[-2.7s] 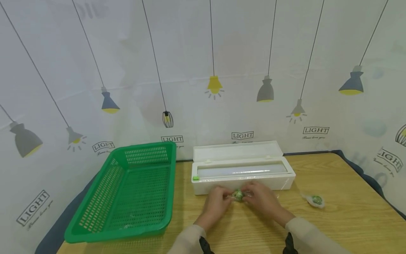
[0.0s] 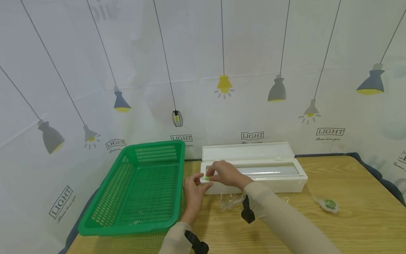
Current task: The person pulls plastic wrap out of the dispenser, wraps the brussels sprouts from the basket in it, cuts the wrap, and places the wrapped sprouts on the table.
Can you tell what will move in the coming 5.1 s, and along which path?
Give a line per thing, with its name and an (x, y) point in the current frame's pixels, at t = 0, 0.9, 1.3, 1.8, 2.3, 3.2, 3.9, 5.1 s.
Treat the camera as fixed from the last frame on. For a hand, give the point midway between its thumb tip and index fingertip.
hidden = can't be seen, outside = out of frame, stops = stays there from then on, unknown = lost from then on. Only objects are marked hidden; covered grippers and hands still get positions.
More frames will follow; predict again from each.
clear plastic wrap sheet: (231, 202) (231, 202) (231, 202) (231, 202) (231, 202) (256, 204) (256, 208) (255, 210)
green slide cutter: (207, 177) (240, 176) (268, 176) (291, 175) (301, 175) hidden (300, 174) (300, 174)
left hand: (208, 176) (209, 176) (209, 176) (209, 176) (209, 176) (213, 179) (213, 182) (218, 203)
right hand: (208, 175) (238, 175) (265, 174) (286, 172) (297, 172) (283, 176) (284, 177) (284, 207)

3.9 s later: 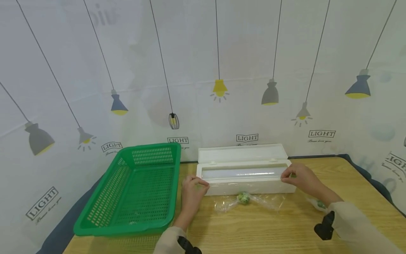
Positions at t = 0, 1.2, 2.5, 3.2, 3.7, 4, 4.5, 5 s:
brussels sprout: (244, 198) (244, 198) (244, 197) (244, 197) (247, 204) (250, 214) (249, 221) (250, 221)
clear plastic wrap sheet: (247, 197) (246, 201) (246, 198) (246, 200) (251, 215) (250, 227) (242, 225) (245, 226)
left hand: (209, 183) (214, 204) (228, 195) (237, 196) (244, 200) (246, 205) (243, 212) (245, 214)
right hand: (278, 177) (278, 207) (254, 192) (245, 192) (249, 202) (250, 212) (251, 220) (251, 218)

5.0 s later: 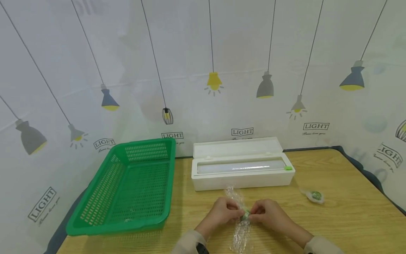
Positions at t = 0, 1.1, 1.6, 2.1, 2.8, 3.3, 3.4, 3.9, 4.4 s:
clear plastic wrap sheet: (240, 220) (243, 225) (243, 225) (243, 226) (241, 227) (242, 228) (242, 228) (243, 224) (244, 212)
right hand: (247, 212) (248, 210) (248, 209) (252, 206) (245, 210) (246, 221) (246, 225) (242, 223) (244, 209)

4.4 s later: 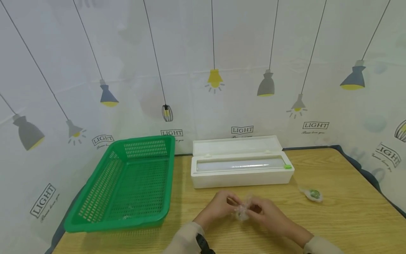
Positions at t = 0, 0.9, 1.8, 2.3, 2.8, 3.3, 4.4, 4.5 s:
brussels sprout: (243, 211) (246, 210) (245, 209) (247, 206) (247, 205) (247, 203) (245, 200) (245, 200)
clear plastic wrap sheet: (243, 210) (246, 204) (246, 208) (247, 205) (247, 204) (247, 203) (244, 200) (244, 200)
left hand: (240, 203) (241, 195) (244, 201) (245, 196) (244, 201) (243, 201) (238, 203) (239, 200)
right hand: (243, 208) (246, 201) (245, 203) (246, 196) stops

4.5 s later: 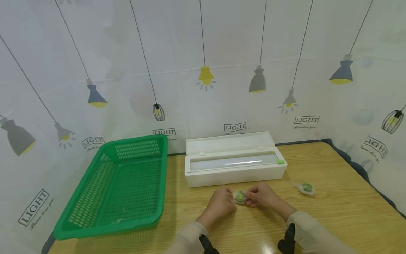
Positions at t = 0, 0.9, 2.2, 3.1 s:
brussels sprout: (240, 197) (240, 200) (286, 199) (316, 210)
clear plastic wrap sheet: (239, 197) (239, 200) (285, 199) (315, 210)
left hand: (233, 197) (237, 196) (279, 192) (305, 201)
right hand: (242, 191) (243, 193) (287, 193) (316, 204)

